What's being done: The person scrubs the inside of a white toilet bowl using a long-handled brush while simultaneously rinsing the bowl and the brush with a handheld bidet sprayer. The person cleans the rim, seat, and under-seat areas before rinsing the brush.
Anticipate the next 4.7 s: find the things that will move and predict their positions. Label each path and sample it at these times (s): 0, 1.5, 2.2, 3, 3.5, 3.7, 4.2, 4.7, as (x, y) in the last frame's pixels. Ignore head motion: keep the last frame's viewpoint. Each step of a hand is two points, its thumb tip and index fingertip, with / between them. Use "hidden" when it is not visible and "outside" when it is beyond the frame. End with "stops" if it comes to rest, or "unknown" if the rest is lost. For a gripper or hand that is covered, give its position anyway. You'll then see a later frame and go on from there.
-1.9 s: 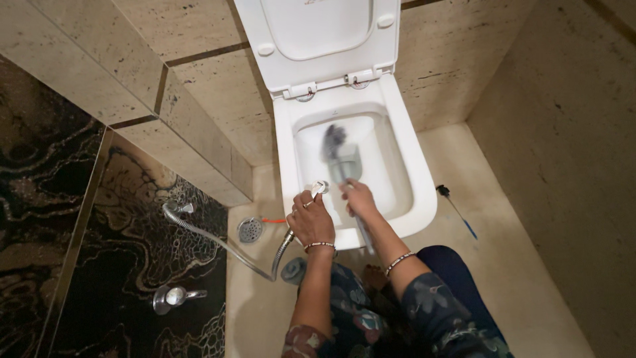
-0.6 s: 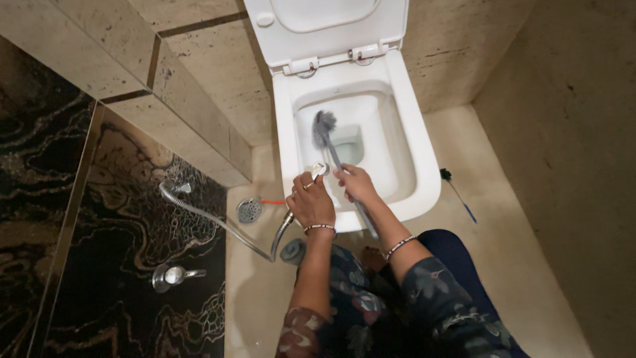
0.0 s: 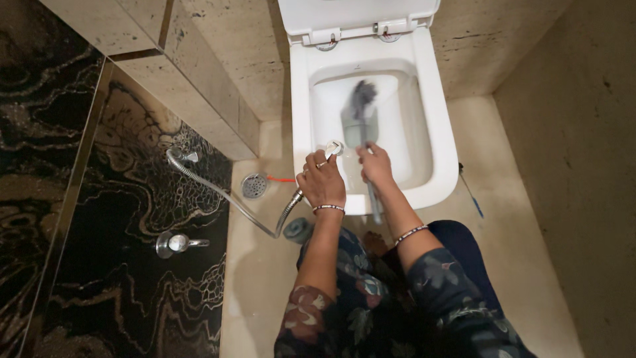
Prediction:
chrome handheld bidet sprayer: (324, 161) (323, 163) (319, 160) (322, 174) (323, 169) (309, 158) (307, 168) (315, 176)
left hand: (333, 157)/(323, 155) (333, 158)/(323, 156) (327, 159)/(316, 157) (334, 180)/(322, 179) (338, 166)/(323, 168) (321, 150)/(308, 154) (320, 162)/(306, 166) (327, 169)/(316, 169)
right hand: (356, 149)/(363, 141) (356, 149)/(362, 146) (348, 154)/(353, 149) stops

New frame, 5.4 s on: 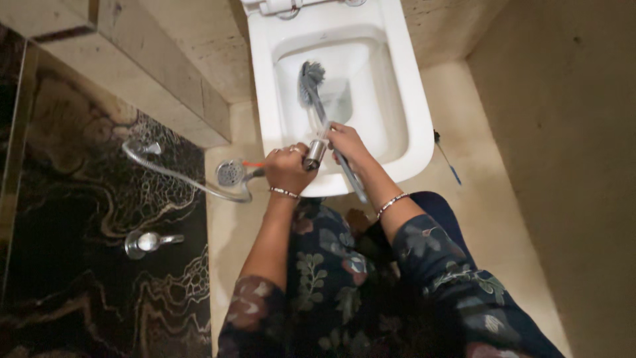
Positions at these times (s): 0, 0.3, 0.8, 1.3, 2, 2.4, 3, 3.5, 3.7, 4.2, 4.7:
chrome handheld bidet sprayer: (304, 161) (304, 158) (304, 157) (302, 157) (295, 151) (286, 149) (279, 146) (290, 151) (294, 154) (301, 156) (302, 158)
left hand: (312, 154)/(306, 154) (310, 150)/(307, 151) (310, 153)/(305, 151) (308, 152)/(303, 150) (300, 149)/(293, 141) (287, 143)/(280, 140) (285, 146)/(271, 137) (296, 147)/(290, 144) (301, 147)/(294, 147) (306, 153)/(300, 148) (307, 156)/(302, 152)

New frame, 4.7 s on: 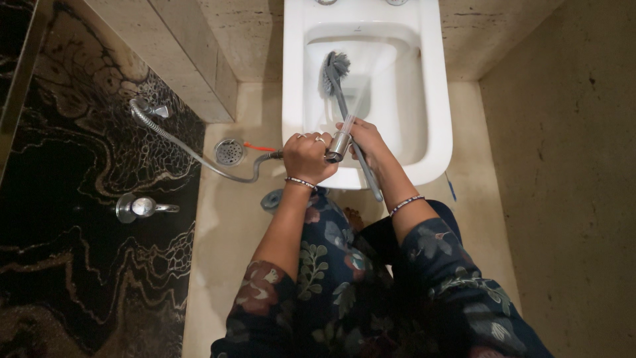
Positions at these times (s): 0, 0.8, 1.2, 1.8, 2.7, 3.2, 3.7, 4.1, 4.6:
gray long-handled toilet brush: (348, 124) (349, 128) (348, 129) (348, 126) (436, 123) (459, 144) (394, 109) (427, 139) (469, 116)
chrome handheld bidet sprayer: (326, 152) (345, 121) (332, 113) (332, 122) (297, 118) (302, 122) (275, 119) (284, 123) (278, 114)
left hand: (331, 151)/(327, 145) (363, 123)/(348, 126) (352, 112)/(341, 120) (354, 124)/(341, 123) (316, 122)/(311, 127) (318, 129)/(317, 127) (294, 124)/(292, 125) (300, 128)/(299, 129) (299, 118)/(287, 122)
right hand: (338, 125)/(339, 126) (344, 130)/(342, 132) (344, 127)/(343, 121) (344, 131)/(340, 126) (397, 130)/(383, 132) (429, 148)/(407, 133) (372, 113)/(359, 93) (388, 142)/(372, 129) (439, 131)/(422, 111)

